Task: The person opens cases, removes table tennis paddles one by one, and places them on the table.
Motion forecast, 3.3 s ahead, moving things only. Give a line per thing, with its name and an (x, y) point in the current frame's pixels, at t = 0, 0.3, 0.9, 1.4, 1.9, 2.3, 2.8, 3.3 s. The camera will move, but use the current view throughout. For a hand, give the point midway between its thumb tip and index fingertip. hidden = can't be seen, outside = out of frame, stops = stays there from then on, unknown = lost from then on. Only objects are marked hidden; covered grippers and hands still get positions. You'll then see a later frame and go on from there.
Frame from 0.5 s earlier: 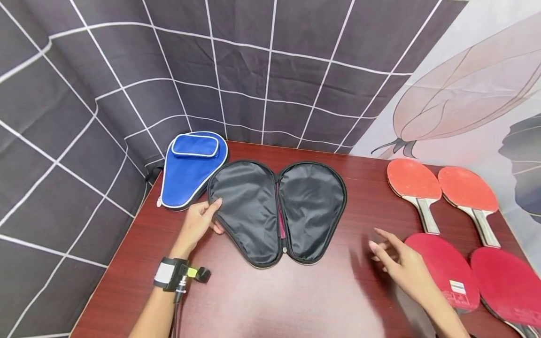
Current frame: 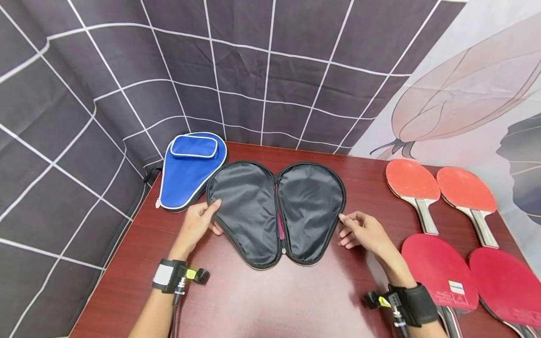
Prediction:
maroon paddle case with black lining: (277, 212) (276, 212) (279, 210) (294, 209) (287, 209) (281, 205) (259, 186) hidden
left hand: (223, 210) (222, 209) (224, 190) (306, 181) (329, 214) (305, 230) (281, 206) unknown
right hand: (345, 221) (339, 221) (338, 222) (325, 222) (324, 229) (321, 226) (320, 225) unknown

